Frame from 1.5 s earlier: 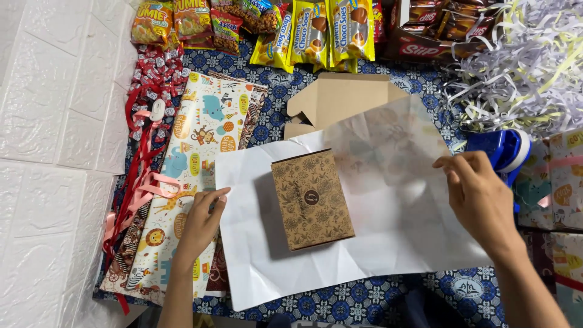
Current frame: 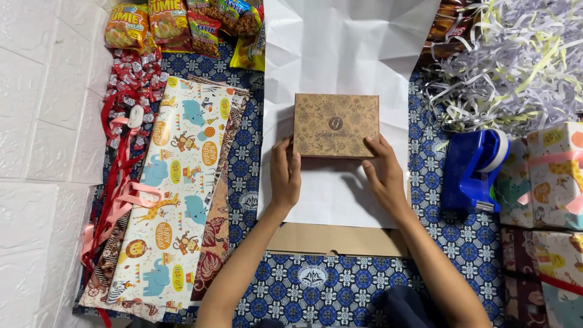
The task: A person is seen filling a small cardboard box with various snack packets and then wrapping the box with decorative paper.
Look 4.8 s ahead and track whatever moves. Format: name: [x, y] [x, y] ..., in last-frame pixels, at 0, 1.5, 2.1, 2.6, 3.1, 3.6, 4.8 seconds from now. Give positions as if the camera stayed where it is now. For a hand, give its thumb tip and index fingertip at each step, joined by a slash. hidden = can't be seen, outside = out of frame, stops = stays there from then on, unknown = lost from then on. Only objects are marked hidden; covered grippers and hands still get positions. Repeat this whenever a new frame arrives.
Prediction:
left hand: [294, 150]/[292, 137] [331, 171]/[346, 155] [349, 160]/[340, 149] [327, 148]/[331, 136] [282, 154]/[266, 133] [275, 144]/[278, 144] [334, 178]/[352, 146]
right hand: [365, 162]/[370, 138] [338, 230]/[336, 209] [349, 197]/[351, 194] [352, 136]/[354, 135] [349, 135]/[356, 113] [348, 136]/[355, 109] [359, 12]/outside

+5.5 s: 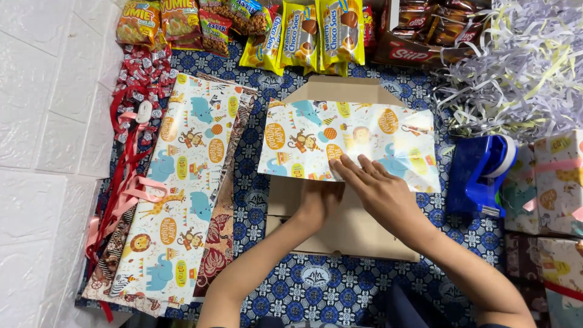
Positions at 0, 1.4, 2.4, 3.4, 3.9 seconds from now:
left hand: [343, 184]/[349, 163] [275, 100]/[269, 82] [331, 162]/[345, 144] unknown
right hand: [359, 176]/[337, 164] [353, 183]/[331, 167] [422, 125]/[419, 119] [405, 130]/[420, 96] [358, 166]/[336, 149]

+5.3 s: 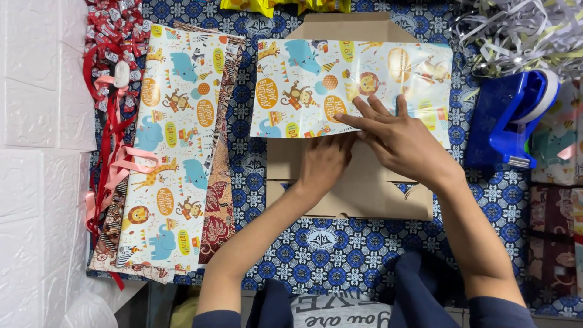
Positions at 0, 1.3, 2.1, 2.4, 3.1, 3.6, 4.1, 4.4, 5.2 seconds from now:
left hand: [349, 147]/[356, 131] [339, 123]/[353, 93] [322, 106]/[342, 89] [306, 104]/[341, 88] [287, 117]/[263, 92] [279, 119]/[265, 113] [267, 101]/[270, 88] [253, 61]/[256, 49] [332, 117]/[341, 92]
right hand: [358, 131]/[335, 117] [353, 143]/[337, 127] [357, 120]/[356, 91] [428, 123]/[426, 81] [341, 111]/[337, 83] [340, 113]/[338, 85] stops

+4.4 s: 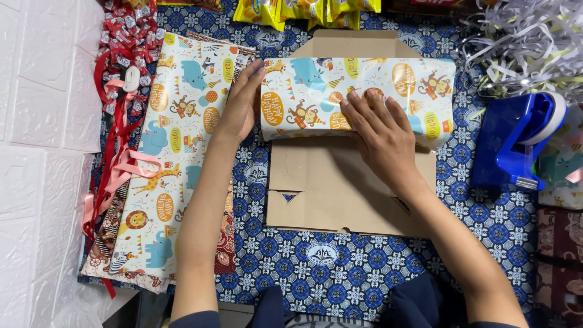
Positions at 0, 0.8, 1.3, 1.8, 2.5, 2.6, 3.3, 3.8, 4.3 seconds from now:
left hand: [262, 72]/[265, 61] [338, 131]/[347, 107] [331, 136]/[339, 114] [322, 147]/[338, 121] [346, 153]/[362, 126] [344, 149]/[358, 130] [341, 150]/[353, 140] [343, 164]/[356, 145] [332, 158]/[355, 139]
right hand: [349, 125]/[344, 102] [349, 130]/[347, 103] [355, 136]/[345, 106] [364, 154]/[336, 114] [367, 127]/[331, 116] [359, 138]/[328, 121] [379, 136]/[332, 121] [382, 142]/[331, 127] [375, 139]/[331, 121]

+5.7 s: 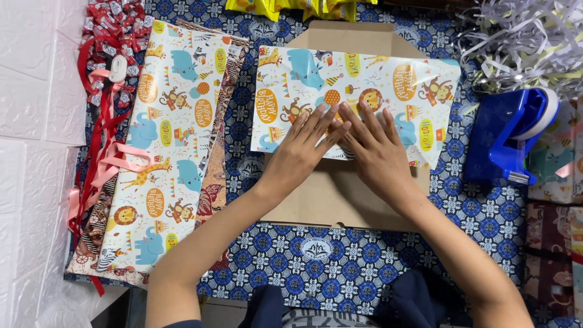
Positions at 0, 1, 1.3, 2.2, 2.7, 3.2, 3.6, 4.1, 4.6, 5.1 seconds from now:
animal-print wrapping paper sheet with white back: [355, 104] [354, 92] [356, 91] [356, 92] [355, 93] [355, 93] [354, 92] [354, 91] stops
left hand: [319, 136]/[348, 121] [319, 133]/[344, 124] [297, 136]/[314, 123] [262, 120]/[244, 96] [286, 128]/[268, 100] [267, 104]/[251, 78] [333, 128]/[347, 98] [324, 116]/[343, 97] stops
right hand: [360, 146]/[332, 123] [351, 126]/[340, 110] [351, 125]/[342, 107] [351, 124]/[341, 108] [350, 124]/[341, 109] [350, 124]/[342, 109] [353, 125]/[344, 108] [427, 152]/[456, 114] [531, 157]/[515, 164] [525, 192]/[520, 198]

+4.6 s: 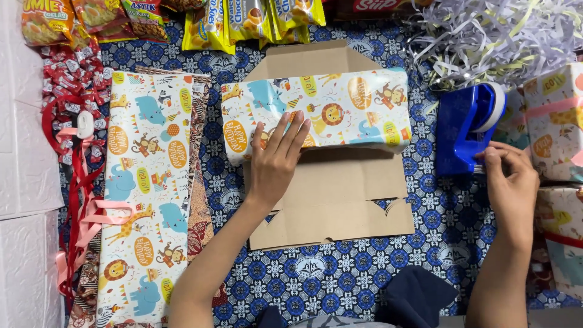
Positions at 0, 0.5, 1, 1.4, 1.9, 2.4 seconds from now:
piece of clear tape: hidden [491, 170] [482, 184] [358, 171] [321, 164] [315, 159]
right hand: [492, 147]/[480, 155] [493, 181]/[490, 186] [491, 184]/[488, 185] [364, 179]/[361, 170] [327, 169]/[321, 161] [324, 163]/[322, 162]

